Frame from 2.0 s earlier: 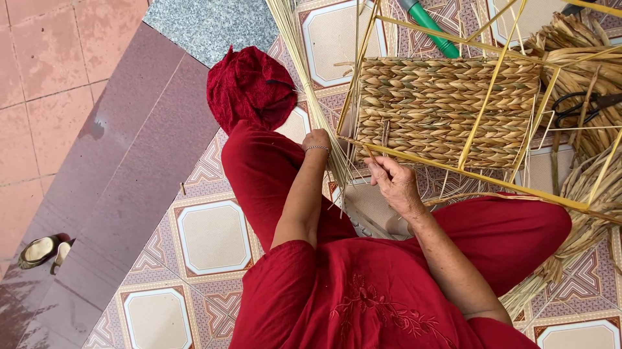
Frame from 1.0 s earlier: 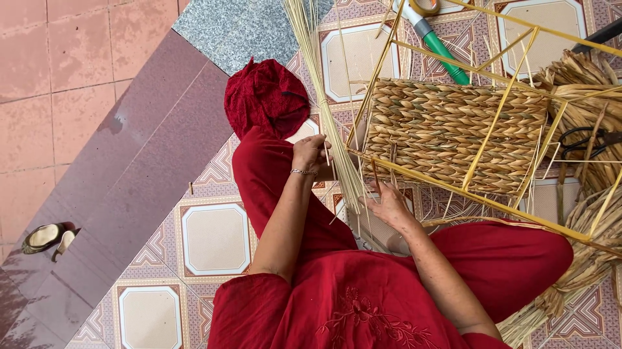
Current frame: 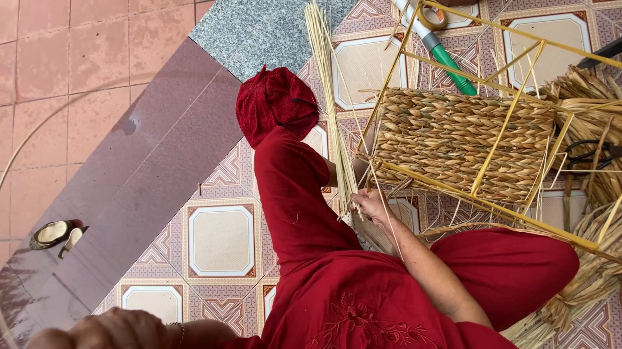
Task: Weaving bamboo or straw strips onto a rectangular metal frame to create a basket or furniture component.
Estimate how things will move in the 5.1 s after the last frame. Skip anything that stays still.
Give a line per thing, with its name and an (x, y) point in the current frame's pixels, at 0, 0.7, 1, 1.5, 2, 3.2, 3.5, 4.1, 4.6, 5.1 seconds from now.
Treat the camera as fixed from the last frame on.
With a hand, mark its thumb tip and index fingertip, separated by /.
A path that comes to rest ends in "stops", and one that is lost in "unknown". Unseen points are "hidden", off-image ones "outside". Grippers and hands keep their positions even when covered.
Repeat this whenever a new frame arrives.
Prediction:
yellow metal basket frame with woven base: (481, 141) (481, 141) (509, 131) (507, 129) (504, 126) (503, 133) stops
flat dried straw strip: (367, 182) (408, 193) (423, 195) (445, 129) (481, 95) (374, 183) (374, 182) (426, 214) (452, 142) (404, 155)
thin bamboo stick: (34, 131) (386, 73) (404, 92) (400, 103) (368, 71) (385, 102) (381, 95) (391, 89) (392, 88) (410, 105)
left hand: (122, 329)/(134, 315) (392, 106)/(395, 93) (402, 134)/(403, 129) (398, 144)/(397, 144) (396, 156)/(392, 146) (392, 157)/(396, 152) (400, 154)/(400, 154) (392, 168)/(400, 158) (396, 167)/(400, 160) (395, 170)/(399, 168)
right hand: (352, 195)/(354, 196) (415, 211)/(416, 203) (423, 212)/(421, 204) (463, 139)/(445, 142) (510, 70)/(464, 81) (383, 184)/(396, 178) (382, 178)/(381, 174) (420, 183)/(414, 195) (487, 119)/(461, 117) (402, 185)/(405, 181)

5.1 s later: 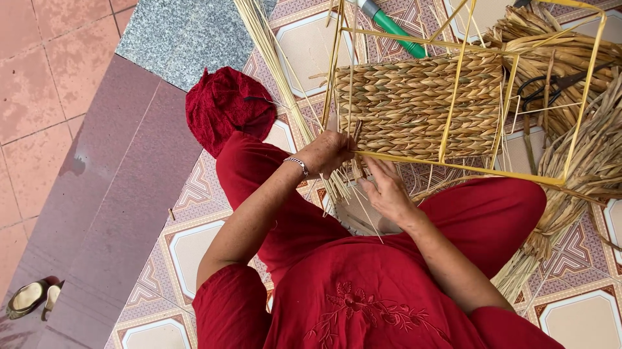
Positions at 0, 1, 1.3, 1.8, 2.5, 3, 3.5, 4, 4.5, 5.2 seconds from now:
yellow metal basket frame with woven base: (442, 97) (442, 97) (443, 97) (445, 97) (436, 98) (431, 100) (425, 101) (433, 104) (426, 106) (445, 96)
flat dried straw strip: (356, 141) (382, 122) (362, 171) (392, 167) (363, 165) (360, 156) (361, 153) (365, 153) (361, 155) (369, 170)
thin bamboo stick: (351, 87) (391, 82) (349, 83) (338, 75) (393, 81) (307, 91) stops
thin bamboo stick: hidden hidden hidden hidden hidden hidden hidden hidden (236, 226) (373, 71)
left hand: (351, 158)/(355, 154) (356, 157)/(361, 150) (352, 157)/(359, 144) (354, 158)/(354, 147) (355, 156)/(358, 154) (289, 132)/(288, 122) (309, 156)/(305, 152) (311, 153)/(311, 157) (239, 255)/(242, 250) (363, 129)/(360, 118)
right hand: (360, 172)/(363, 167) (403, 140)/(389, 152) (361, 175)/(364, 166) (395, 137)/(377, 143) (374, 169)/(372, 161) (361, 165)/(359, 160) (359, 164)/(359, 159) (364, 165)/(363, 160) (359, 166)/(360, 160) (370, 180)/(377, 175)

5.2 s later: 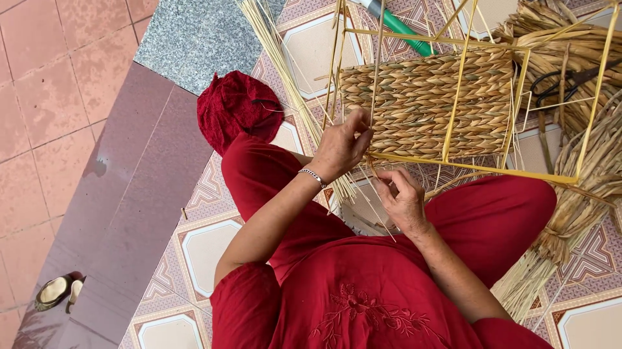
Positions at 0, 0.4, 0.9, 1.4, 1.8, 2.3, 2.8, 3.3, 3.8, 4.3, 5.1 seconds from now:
flat dried straw strip: (373, 172) (384, 174) (412, 184) (377, 121) (372, 106) (367, 168) (369, 167) (358, 167) (391, 140) (424, 122) (439, 152)
thin bamboo stick: (376, 73) (369, 88) (369, 91) (353, 94) (357, 85) (344, 101) (349, 93) (351, 79) (351, 87) (442, 80) (376, 79)
left hand: (366, 130)/(363, 119) (367, 143)/(365, 130) (368, 146)/(365, 137) (370, 148)/(372, 135) (368, 151)/(372, 144) (368, 150)/(370, 149) (368, 143)/(373, 139) (368, 145)/(370, 140) (367, 156)/(367, 145) (369, 155)/(368, 155) (372, 157)/(373, 148)
right hand: (374, 181)/(381, 177) (382, 182)/(381, 171) (391, 167)/(383, 165) (431, 97)/(387, 105) (371, 169)/(370, 162) (360, 174)/(375, 163) (370, 173)/(371, 170) (354, 174)/(353, 170) (398, 130)/(407, 133) (383, 127)/(395, 126) (392, 126)/(400, 117)

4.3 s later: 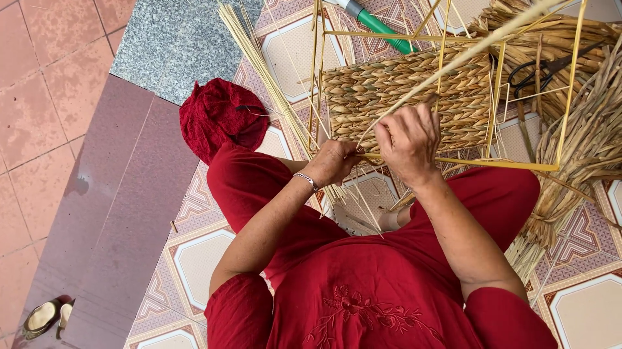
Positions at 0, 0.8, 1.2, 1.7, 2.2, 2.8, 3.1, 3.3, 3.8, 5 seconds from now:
yellow metal basket frame with woven base: (432, 95) (435, 93) (435, 94) (428, 97) (418, 103) (415, 104) (416, 108) (420, 107) (436, 94) (442, 95)
flat dried straw strip: (413, 121) (429, 151) (398, 144) (371, 165) (369, 168) (368, 166) (368, 166) (368, 166) (375, 169) (390, 186)
thin bamboo stick: (428, 80) (362, 83) (388, 82) (335, 102) stops
thin bamboo stick: hidden hidden hidden hidden hidden (274, 226) (213, 265) (80, 275) (196, 102) (361, 86)
left hand: (361, 158)/(360, 158) (364, 159)/(364, 150) (363, 164)/(367, 160) (289, 141)/(287, 138) (311, 163)/(310, 166) (272, 221)/(274, 224) (200, 312)/(201, 314) outside (330, 120)/(331, 113) (370, 143)/(368, 135)
right hand: (372, 129)/(385, 127) (382, 127)/(389, 118) (376, 173)/(381, 163) (376, 174)/(378, 169) (373, 174)/(374, 169) (374, 173)/(374, 169) (373, 172)/(374, 169) (373, 172)/(374, 168) (376, 175)/(381, 170) (388, 179)/(386, 176)

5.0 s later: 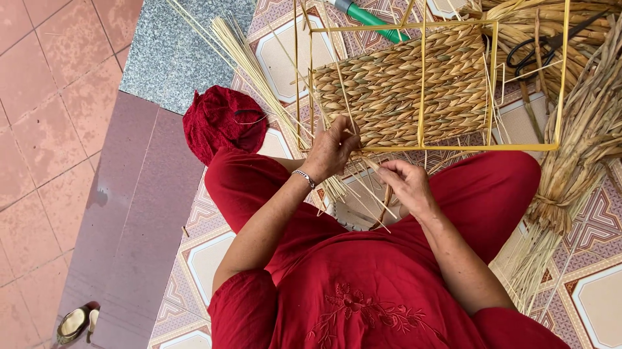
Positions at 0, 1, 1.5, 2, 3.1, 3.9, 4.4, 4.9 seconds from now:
flat dried straw strip: (384, 179) (375, 141) (366, 164) (363, 165) (381, 142) (408, 145) (386, 151) (394, 121)
thin bamboo stick: (341, 82) (338, 90) (339, 87) (321, 83) (326, 80) (359, 85) (354, 79) (413, 86)
left hand: (356, 138)/(354, 130) (362, 151)/(367, 144) (360, 151)/(362, 149) (359, 159)/(363, 145) (365, 154)/(361, 145) (366, 156)/(368, 148) (364, 159)/(360, 142) (368, 154)/(370, 149)
right hand: (381, 172)/(379, 169) (368, 171)/(367, 159) (368, 166)/(373, 161) (366, 166)/(370, 165) (379, 130)/(387, 131) (372, 166)/(377, 162) (384, 148)/(389, 142) (390, 131)/(397, 131)

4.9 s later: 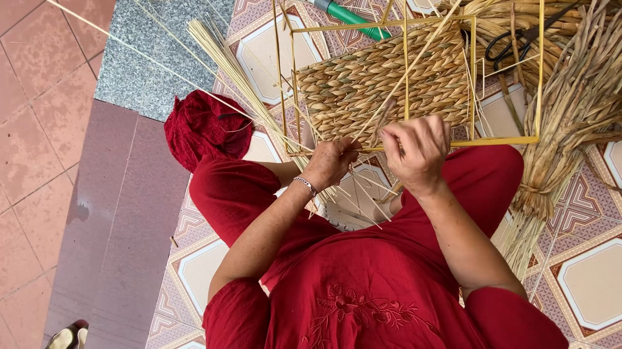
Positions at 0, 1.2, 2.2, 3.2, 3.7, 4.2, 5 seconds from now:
yellow metal basket frame with woven base: (405, 80) (394, 90) (405, 85) (405, 74) stops
flat dried straw strip: (383, 118) (370, 159) (369, 151) (369, 159) (392, 185) (386, 109) (393, 109)
thin bamboo stick: (400, 82) (315, 87) stops
thin bamboo stick: hidden hidden hidden (357, 73) (349, 72) (345, 73) (335, 75)
left hand: (358, 151)/(360, 147) (302, 169)/(298, 167) outside (357, 131)/(351, 118) (357, 137)/(356, 126) (364, 148)/(360, 145) (358, 139)/(354, 135)
right hand: (380, 128)/(387, 129) (375, 164)/(375, 158) (375, 159)/(373, 151) (375, 165)/(372, 159) (380, 159)/(379, 151) (383, 140)/(379, 129) (367, 148)/(373, 147)

